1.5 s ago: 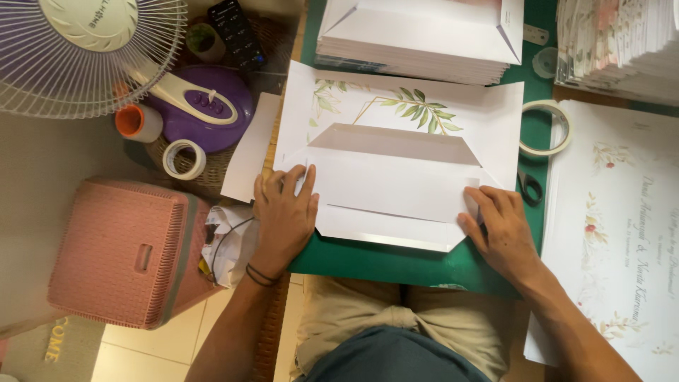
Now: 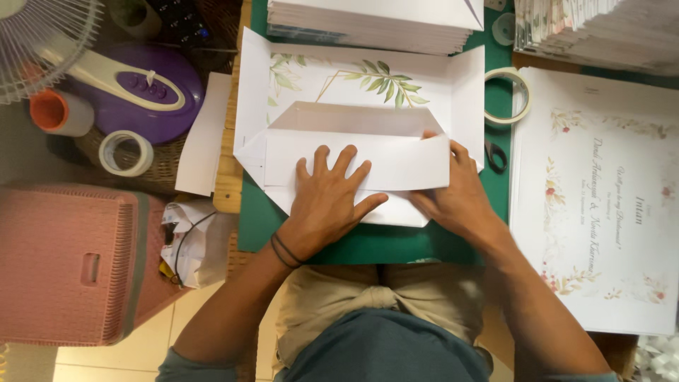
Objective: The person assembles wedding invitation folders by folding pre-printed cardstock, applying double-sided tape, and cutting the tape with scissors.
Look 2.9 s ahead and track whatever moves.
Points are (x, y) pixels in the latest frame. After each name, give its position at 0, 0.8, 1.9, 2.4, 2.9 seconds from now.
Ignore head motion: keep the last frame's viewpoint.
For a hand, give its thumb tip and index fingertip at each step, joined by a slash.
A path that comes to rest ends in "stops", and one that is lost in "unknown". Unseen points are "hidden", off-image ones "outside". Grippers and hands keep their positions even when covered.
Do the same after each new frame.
white folder with green leaf print: (359, 133) (358, 131) (360, 117) (369, 112) (354, 126)
left hand: (383, 199)/(365, 165) (298, 164)/(272, 132) (305, 187)/(285, 161) (360, 166)/(334, 109) (339, 186)/(301, 136)
right hand: (428, 184)/(430, 151) (316, 188)/(323, 172) (407, 208)/(418, 169) (388, 150)/(386, 130) (362, 174)/(377, 129)

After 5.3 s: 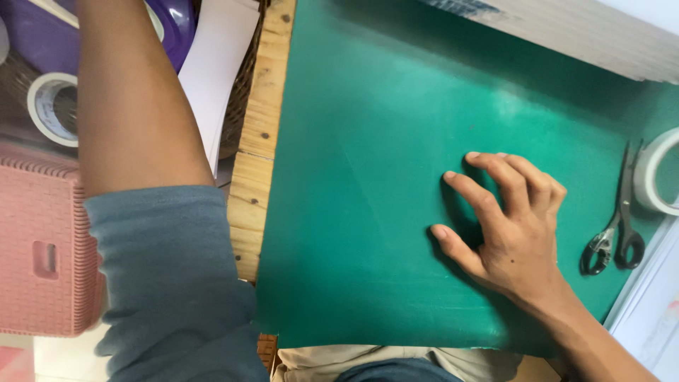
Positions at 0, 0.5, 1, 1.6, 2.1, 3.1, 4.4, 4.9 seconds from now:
pink-printed folder marked wulan: (626, 15) (626, 15) (622, 79) (439, 322) (474, 330) (449, 360) (457, 357) (412, 329)
thin roll of double-sided tape: (662, 172) (662, 172) (662, 172) (662, 172) (662, 172) (498, 332) (530, 295) (474, 205)
black-handled scissors: (620, 218) (620, 218) (620, 218) (620, 218) (620, 218) (620, 218) (620, 218) (588, 226)
right hand: (430, 229)/(451, 178) (438, 236)/(453, 193) (576, 82)/(635, 3) (433, 338)/(432, 309) (498, 334)/(545, 297) outside (600, 377)/(602, 340) (595, 277)/(614, 246)

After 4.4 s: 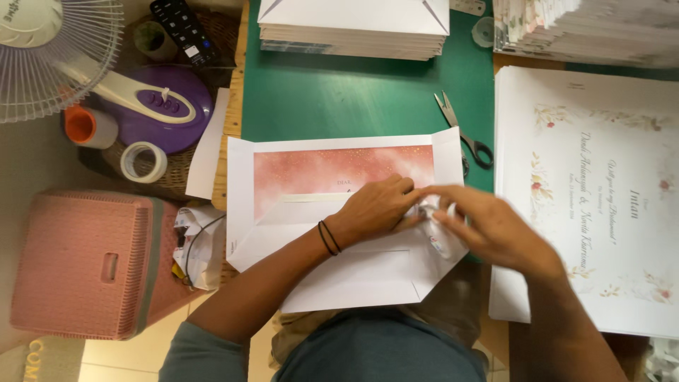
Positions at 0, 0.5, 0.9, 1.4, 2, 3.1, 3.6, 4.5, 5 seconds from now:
pink-printed folder marked wulan: (345, 218) (319, 215) (319, 213) (320, 215) (313, 209) (337, 165) (328, 167) (329, 164) (319, 165)
thin roll of double-sided tape: (433, 218) (376, 165) (383, 166) (378, 239) (410, 216) (425, 246) (442, 251) (421, 208) (417, 215)
black-handled scissors: (465, 138) (441, 152) (477, 212) (442, 183) (469, 141) (469, 141) (469, 141) (474, 135) (450, 192)
left hand: (422, 221)/(416, 201) (365, 164)/(372, 178) (369, 159)/(373, 173) (378, 220)/(381, 208) (346, 302)/(353, 247) (283, 232)/(276, 234) (280, 234)/(251, 215) (405, 203)/(395, 221) (404, 203)/(400, 204)
right hand: (441, 210)/(436, 187) (448, 173)/(453, 153) (496, 249)/(486, 208) (449, 200)/(452, 180) (432, 242)/(427, 216) (417, 229)/(407, 224) (426, 237)/(414, 227) (482, 152)/(481, 133) (469, 189)/(455, 181)

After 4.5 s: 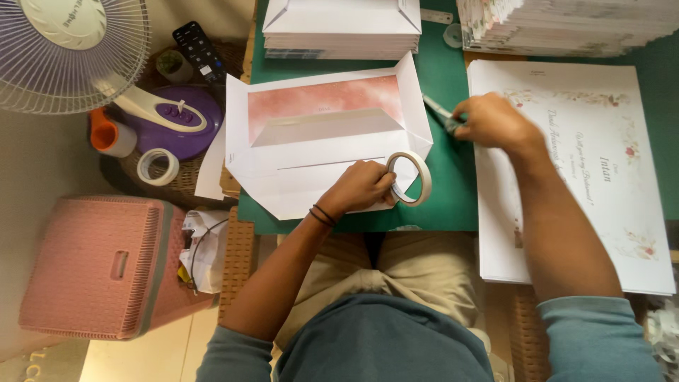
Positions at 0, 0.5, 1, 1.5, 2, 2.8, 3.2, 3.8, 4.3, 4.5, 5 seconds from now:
pink-printed folder marked wulan: (327, 138) (319, 142) (317, 136) (324, 139) (324, 139) (333, 144) (333, 143) (340, 143) (332, 138) stops
thin roll of double-sided tape: (407, 178) (406, 187) (404, 204) (406, 228) (458, 91) (447, 78) stops
black-handled scissors: (448, 119) (431, 165) (448, 112) (446, 117) (440, 124) stops
left hand: (393, 175)/(386, 194) (393, 177)/(389, 181) (390, 188)/(385, 188) (393, 212)/(396, 199) (313, 158)/(278, 122) (301, 175)/(271, 144) (296, 172)/(271, 145) (302, 169)/(275, 141) (299, 167)/(276, 136) stops
right hand: (456, 134)/(454, 119) (448, 162)/(435, 156) (456, 136)/(462, 110) (440, 137)/(457, 133) (441, 111)/(448, 112) (278, 122)/(278, 119) (284, 124)/(291, 116) (293, 119)/(296, 117) (280, 130)/(280, 123) (276, 124)/(281, 124) (329, 89)/(323, 94)

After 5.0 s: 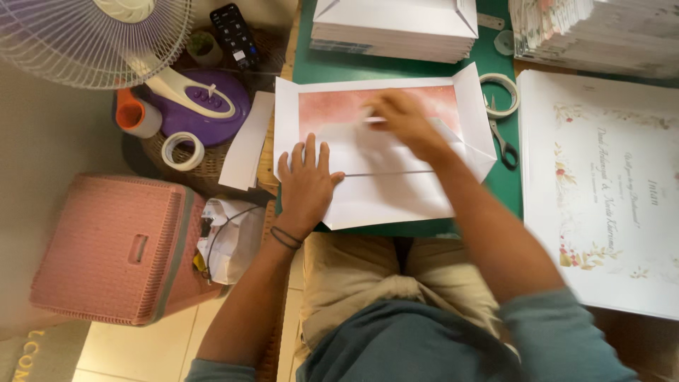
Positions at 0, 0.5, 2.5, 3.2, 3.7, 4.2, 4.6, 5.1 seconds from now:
pink-printed folder marked wulan: (382, 149) (386, 139) (378, 135) (390, 143) (399, 142) (403, 141) (388, 143) (388, 143)
white cardstock insert strip: (246, 140) (246, 140) (246, 140) (246, 140) (261, 152) (362, 162) (402, 172) (402, 172)
left hand: (342, 175)/(324, 145) (345, 161)/(329, 132) (330, 154)/(307, 123) (253, 200)/(233, 188) (257, 200)/(239, 192) (253, 144)/(235, 138) (317, 174)/(316, 154) (318, 179)/(315, 153)
right hand: (380, 103)/(373, 107) (400, 196)/(391, 188) unknown

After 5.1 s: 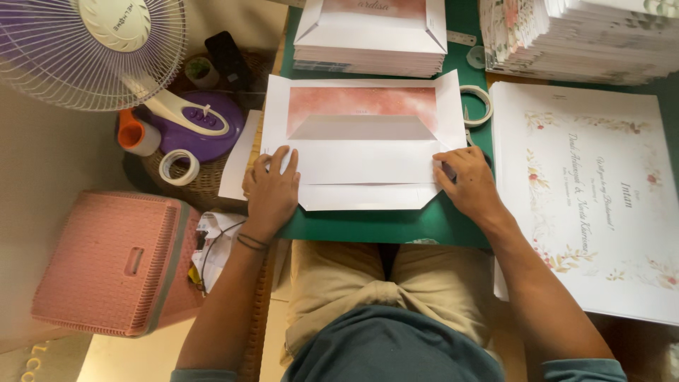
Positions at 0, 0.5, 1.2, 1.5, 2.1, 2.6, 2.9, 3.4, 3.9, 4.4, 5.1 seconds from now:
pink-printed folder marked wulan: (363, 141) (358, 144) (351, 154) (359, 154) (365, 147) (362, 137) (364, 148) (359, 140) (582, 132) (543, 124) (543, 124)
white cardstock insert strip: (364, 161) (361, 170) (357, 179) (372, 180) (368, 172) (361, 163) hidden hidden hidden hidden hidden
left hand: (298, 178)/(295, 154) (344, 191)/(337, 170) (364, 198)/(353, 183) (315, 177)/(291, 148) (302, 177)/(298, 163) (329, 180)/(310, 151) (349, 170)/(318, 130) (341, 178)/(312, 140) (247, 125)/(230, 113) (257, 119)/(240, 86) (247, 141)/(230, 125)
right hand: (438, 171)/(436, 158) (433, 173)/(436, 167) (412, 188)/(397, 182) (319, 197)/(331, 190) (316, 184)/(342, 190) (404, 182)/(417, 161) (389, 149)/(395, 138) (369, 173)/(382, 140) (552, 167)/(576, 171) (497, 185)/(509, 156) (368, 54)/(375, 18)

